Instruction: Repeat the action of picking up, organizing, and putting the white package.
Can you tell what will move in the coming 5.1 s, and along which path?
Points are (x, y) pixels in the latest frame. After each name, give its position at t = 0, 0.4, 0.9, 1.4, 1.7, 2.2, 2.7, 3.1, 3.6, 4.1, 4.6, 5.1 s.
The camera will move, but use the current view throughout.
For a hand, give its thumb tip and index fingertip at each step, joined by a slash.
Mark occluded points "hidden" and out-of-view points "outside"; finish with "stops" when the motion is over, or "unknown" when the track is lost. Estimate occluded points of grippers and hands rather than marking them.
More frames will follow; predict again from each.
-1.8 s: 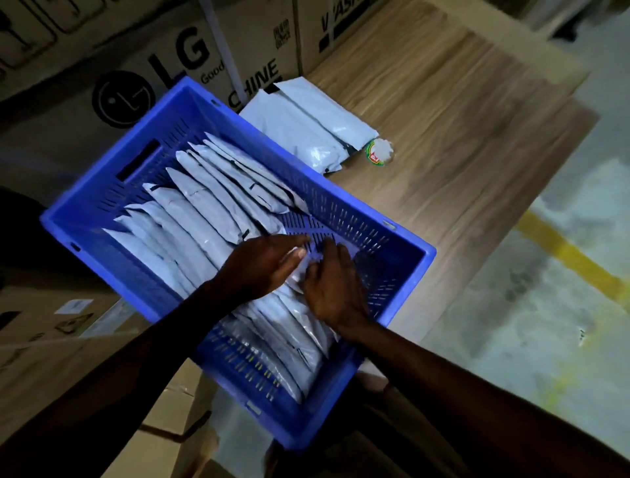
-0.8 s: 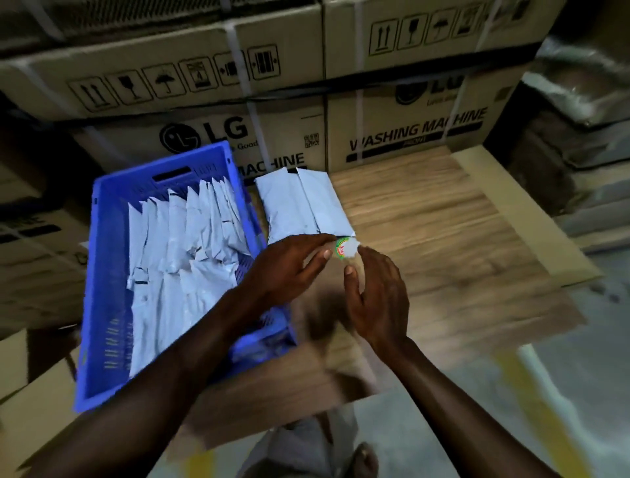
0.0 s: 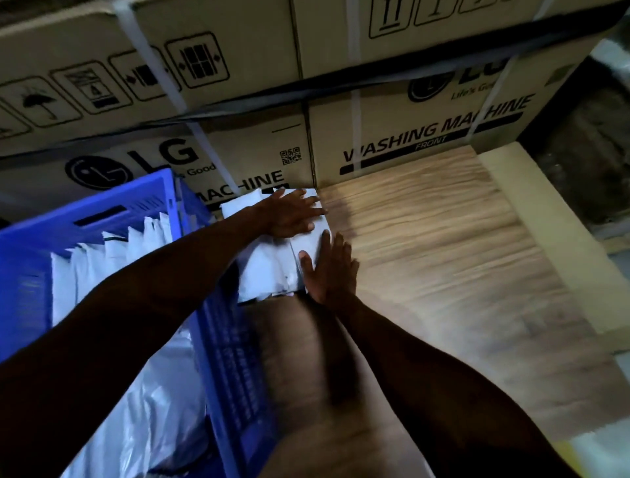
white plastic mailer package: (311, 237) (312, 237) (359, 271) (403, 372) (403, 379) (405, 372) (404, 371) (405, 376) (404, 373) (402, 369) (405, 376) (407, 377)
left hand: (313, 228)/(324, 209) (315, 233)/(314, 224) (367, 275)/(354, 261) (400, 397)/(388, 377) (374, 401)/(363, 371) (366, 390)/(354, 361) (366, 388)/(354, 360) (396, 378)/(382, 348) (414, 367)/(402, 340) (411, 366)/(401, 339) (394, 373)/(380, 345) (377, 378)/(364, 350)
right hand: (305, 253)/(328, 231) (319, 259)/(322, 248) (399, 287)/(381, 268) (444, 371)/(415, 363) (416, 399)/(397, 369) (383, 394)/(373, 361) (383, 393)/(371, 359) (421, 380)/(412, 344) (428, 364)/(421, 333) (424, 362)/(417, 329) (408, 372)/(397, 342) (391, 376)/(381, 344)

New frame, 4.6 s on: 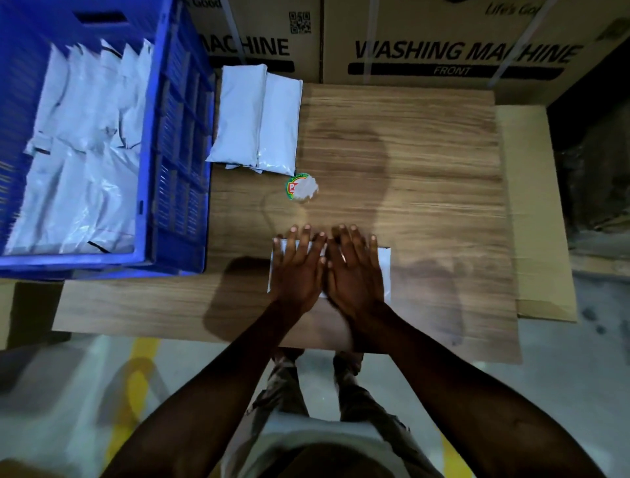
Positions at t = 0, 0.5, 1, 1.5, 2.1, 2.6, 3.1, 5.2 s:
white plastic mailer package: (330, 270) (332, 274) (339, 271) (354, 273) (352, 271) (324, 244) (101, 178) (146, 209)
left hand: (318, 259)/(318, 235) (304, 261)/(303, 237) (310, 259)/(310, 234) (330, 263)/(328, 239) (343, 288)/(335, 258) (308, 269)/(306, 230) (39, 194)/(45, 136) (129, 197)/(170, 205)
right hand: (331, 261)/(333, 236) (316, 264)/(320, 236) (327, 262)/(335, 234) (342, 270)/(350, 242) (361, 289)/(369, 262) (334, 274)/(347, 243) (74, 213)/(121, 179) unknown

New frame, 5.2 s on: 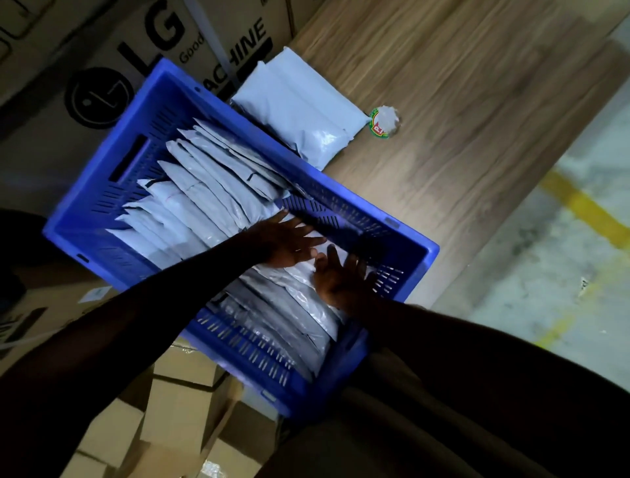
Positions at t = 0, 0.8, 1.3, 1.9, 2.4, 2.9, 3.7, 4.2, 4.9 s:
white plastic mailer package: (313, 258) (303, 268) (301, 278) (307, 272) (313, 261) stops
white plastic mailer package: (290, 115) (290, 115) (290, 115) (290, 115) (290, 115) (290, 115) (292, 113) (302, 107) (440, 120)
left hand: (315, 255)/(325, 236) (307, 265)/(306, 255) (306, 265)/(306, 254) (316, 252)/(320, 238) (315, 259)/(313, 228) (397, 168)/(384, 131) (287, 124)/(297, 77) (281, 107)/(286, 61) (479, 126)/(417, 109)

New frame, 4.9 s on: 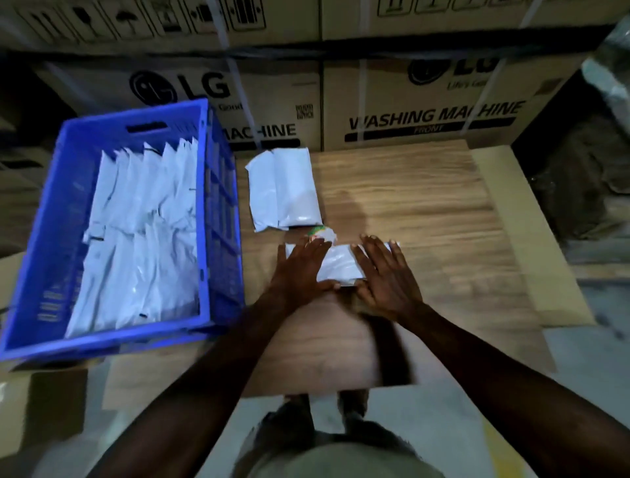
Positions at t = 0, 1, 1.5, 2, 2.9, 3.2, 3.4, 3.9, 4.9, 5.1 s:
white plastic mailer package: (340, 263) (348, 304) stops
left hand: (342, 281)/(326, 241) (311, 306)/(307, 283) (315, 307)/(309, 284) (318, 303)/(315, 280) (358, 297)/(351, 277) (358, 296)/(352, 277) (352, 296)/(345, 276) (326, 302)/(321, 281) (336, 321)/(330, 289) (337, 318)/(332, 288)
right hand: (359, 284)/(357, 248) (322, 305)/(325, 278) (323, 304)/(328, 278) (339, 298)/(339, 271) (369, 297)/(373, 275) (370, 295)/(372, 276) (371, 296)/(370, 273) (338, 300)/(342, 277) (349, 326)/(360, 285) (349, 324)/(362, 287)

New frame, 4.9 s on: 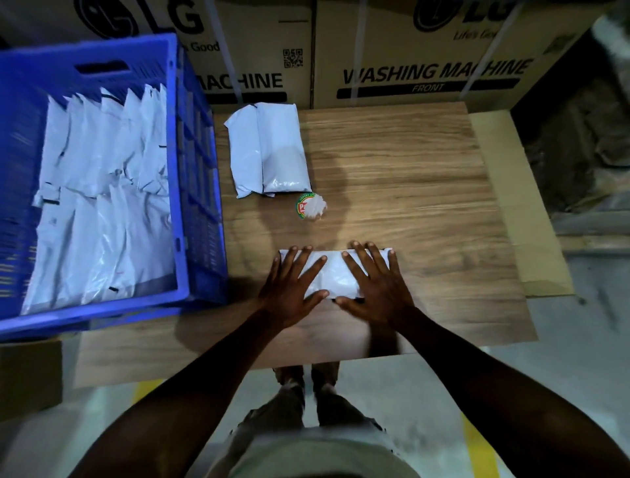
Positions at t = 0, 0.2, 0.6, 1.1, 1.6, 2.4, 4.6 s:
white plastic mailer package: (336, 274) (336, 274) (350, 246) (186, 204) (24, 182) (150, 232) (140, 242)
left hand: (325, 291)/(319, 258) (326, 288)/(321, 257) (330, 261)/(333, 221) (163, 213)/(174, 163) (12, 172)/(44, 135) (158, 222)/(183, 214) (148, 227)/(173, 226)
right hand: (338, 296)/(350, 254) (338, 294)/(352, 256) (349, 268)/(373, 230) (197, 231)/(245, 191) (24, 200)/(104, 185) (141, 240)/(184, 246) (150, 243)/(179, 248)

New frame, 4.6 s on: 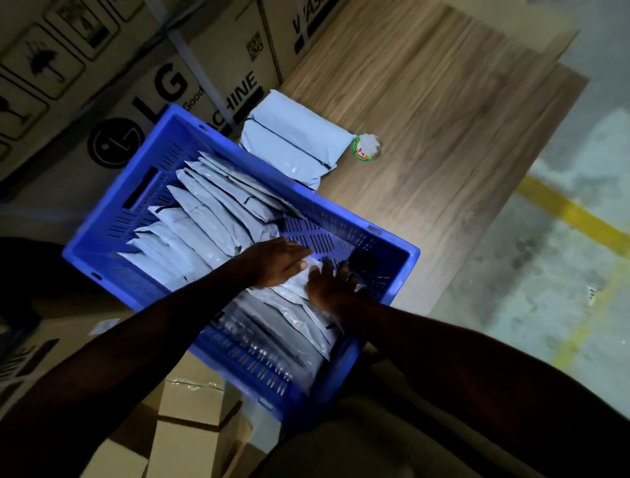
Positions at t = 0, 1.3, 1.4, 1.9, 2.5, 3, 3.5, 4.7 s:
white plastic mailer package: (307, 279) (325, 267) stops
white plastic mailer package: (303, 128) (303, 128) (303, 128) (306, 131) (291, 145) (332, 125) (405, 164) (416, 176)
left hand: (307, 260)/(305, 252) (378, 216)/(369, 190) (394, 185)/(379, 159) (326, 125)/(313, 106) (287, 140)/(289, 107) (347, 112)/(332, 106) (447, 160)/(425, 157) (414, 192)/(393, 183)
right hand: (315, 272)/(325, 261) (426, 196)/(426, 162) (432, 177)/(428, 145) (367, 136)/(361, 116) (309, 151)/(306, 121) (374, 111)/(355, 94) (459, 142)/(429, 137) (421, 181)/(402, 166)

